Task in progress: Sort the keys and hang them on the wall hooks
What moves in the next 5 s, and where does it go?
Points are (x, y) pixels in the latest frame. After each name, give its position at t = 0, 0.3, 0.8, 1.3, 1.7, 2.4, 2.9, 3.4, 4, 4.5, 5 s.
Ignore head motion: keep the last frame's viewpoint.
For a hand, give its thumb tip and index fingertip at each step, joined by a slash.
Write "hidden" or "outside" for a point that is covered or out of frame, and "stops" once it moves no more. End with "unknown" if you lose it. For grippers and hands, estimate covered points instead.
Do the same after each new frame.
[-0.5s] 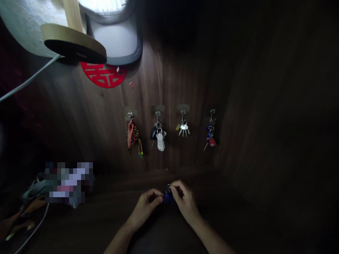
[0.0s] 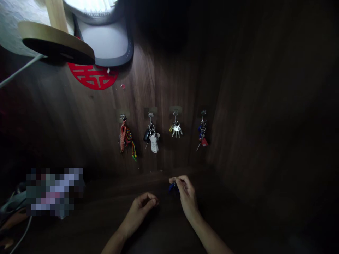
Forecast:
bunch of keys with blue fobs: (173, 187) (183, 183) (200, 166) (206, 131) (204, 130) stops
left hand: (157, 199)/(157, 205) (158, 199)/(157, 206) (159, 199)/(158, 205) (157, 197)/(156, 204) (156, 195)/(155, 201) (156, 195)/(155, 201) (157, 197)/(156, 204) (157, 200)/(156, 206) (154, 200)/(153, 212) (155, 202)/(153, 222) (140, 212)/(146, 218)
right hand: (177, 178)/(175, 182) (185, 173)/(184, 176) (202, 154)/(201, 155) (210, 119)/(210, 121) (207, 119)/(207, 120) (207, 132)/(206, 130) (200, 151)/(198, 148) (183, 183)/(180, 182) (180, 195)/(175, 198) (175, 202)/(171, 204) (154, 199)/(151, 196)

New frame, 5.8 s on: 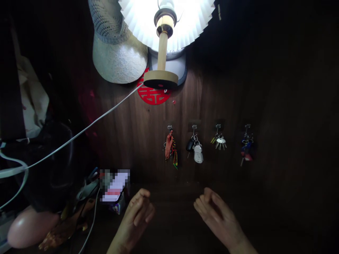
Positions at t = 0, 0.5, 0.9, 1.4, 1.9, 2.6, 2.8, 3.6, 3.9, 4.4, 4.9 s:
keys with orange strap and braided cord: (171, 147) (171, 147) (169, 143) (170, 146) (166, 139) (140, 192) (133, 205) stops
keychain with large silver fob: (198, 153) (198, 153) (198, 153) (198, 153) (198, 153) (198, 153) (198, 155) (202, 154) (199, 153) (193, 152) (177, 206)
keys with black fob: (190, 145) (190, 145) (190, 145) (190, 145) (190, 145) (190, 145) (191, 143) (205, 141) (203, 142) (200, 144) (184, 200)
left hand: (143, 197)/(148, 196) (165, 158)/(163, 149) (177, 144)/(173, 142) (182, 146)/(178, 145) (177, 142)/(176, 143) (186, 160)/(181, 152) (203, 143)/(194, 141) (205, 140)/(210, 144) stops
right hand: (211, 192)/(205, 197) (179, 153)/(179, 145) (175, 154)/(170, 146) (182, 132)/(173, 128) (182, 133)/(173, 130) (207, 150)/(201, 141) (205, 151)/(197, 144) (213, 134)/(201, 128) (209, 136)/(199, 129) (213, 135)/(200, 129) (235, 146)/(229, 138)

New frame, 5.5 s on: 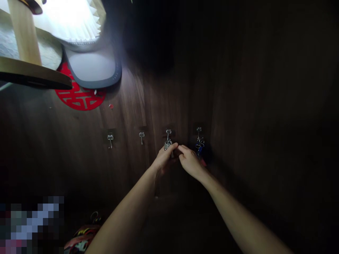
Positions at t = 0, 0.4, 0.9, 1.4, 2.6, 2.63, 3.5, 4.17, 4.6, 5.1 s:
bunch of keys with blue fobs: (201, 150) (201, 150) (201, 150) (201, 150) (201, 150) (201, 150) (202, 150) (204, 149) (190, 171) outside
bunch of silver keys: (168, 147) (170, 148) (167, 153) (150, 217) (148, 214) stops
bunch of keys with red tag: (203, 162) (203, 162) (203, 162) (203, 162) (203, 162) (203, 162) (204, 164) (207, 165) (186, 188) outside
left hand: (178, 144)/(177, 148) (181, 149)/(176, 151) (179, 158)/(175, 160) (153, 224)/(155, 219) (175, 164)/(173, 172) (173, 175)/(170, 179) (211, 145)/(208, 146) (213, 145)/(212, 147) (196, 174)/(194, 172) (136, 230)/(145, 218)
right hand: (182, 153)/(173, 151) (181, 140)/(169, 134) (186, 144)/(172, 134) (194, 152)/(183, 143) (201, 141)/(191, 129) (206, 141)/(197, 130) (217, 151)/(207, 147) (212, 140)/(200, 132) (214, 146)/(202, 134) (165, 220)/(155, 211)

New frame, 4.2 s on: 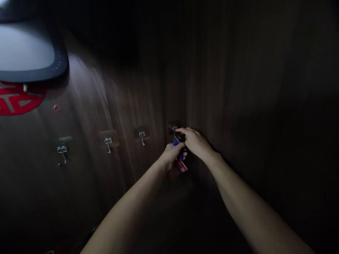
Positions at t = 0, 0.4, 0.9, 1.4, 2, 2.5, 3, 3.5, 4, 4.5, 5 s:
bunch of keys with blue fobs: (179, 148) (165, 175) outside outside outside outside outside outside outside outside hidden
bunch of keys with red tag: (182, 166) (160, 199) outside stops
left hand: (187, 143)/(186, 146) (171, 178)/(169, 176) outside/(112, 246) outside outside outside outside outside outside outside outside
right hand: (187, 138)/(175, 130) (189, 144)/(176, 133) (139, 242)/(127, 231) outside outside (94, 246)/outside (85, 252)/outside outside outside outside (134, 223)/(133, 223)

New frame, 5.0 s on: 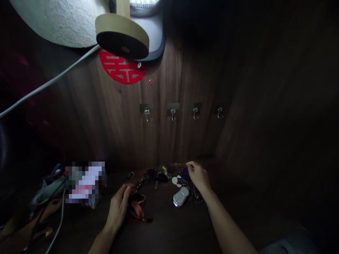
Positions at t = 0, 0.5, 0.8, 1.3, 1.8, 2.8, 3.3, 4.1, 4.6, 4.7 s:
single blue fob on a ring: (186, 171) (185, 171) (183, 166) (154, 137) (147, 123) (147, 127) (147, 125) (148, 124) (146, 125) (146, 122)
right hand: (189, 166)/(186, 167) (187, 167)/(185, 168) (185, 161)/(183, 163) (154, 131)/(154, 134) (147, 117)/(148, 121) (146, 127)/(148, 124) (144, 123)/(144, 124) (146, 121)/(149, 121) (144, 120)/(147, 121) (144, 119)/(147, 119)

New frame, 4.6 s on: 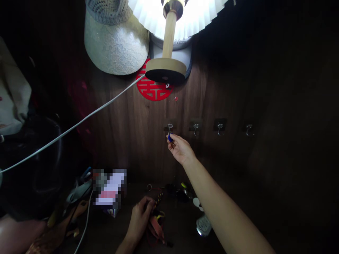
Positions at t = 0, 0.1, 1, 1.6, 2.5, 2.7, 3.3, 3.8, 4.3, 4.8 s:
left hand: (154, 200)/(155, 207) (153, 199)/(155, 207) (153, 200)/(154, 207) (152, 200)/(154, 207) (153, 200)/(154, 207) (153, 199)/(155, 206) (153, 200)/(154, 207) (157, 202)/(157, 208) (161, 205)/(160, 208) (163, 205)/(162, 209)
right hand: (169, 135)/(172, 135) (170, 133)/(173, 134) (172, 134)/(175, 134) (173, 136)/(177, 135) (172, 135)/(173, 134) (171, 137)/(172, 136) (177, 152)/(178, 147) (207, 176)/(205, 175) (221, 197)/(218, 197) (224, 203)/(216, 196)

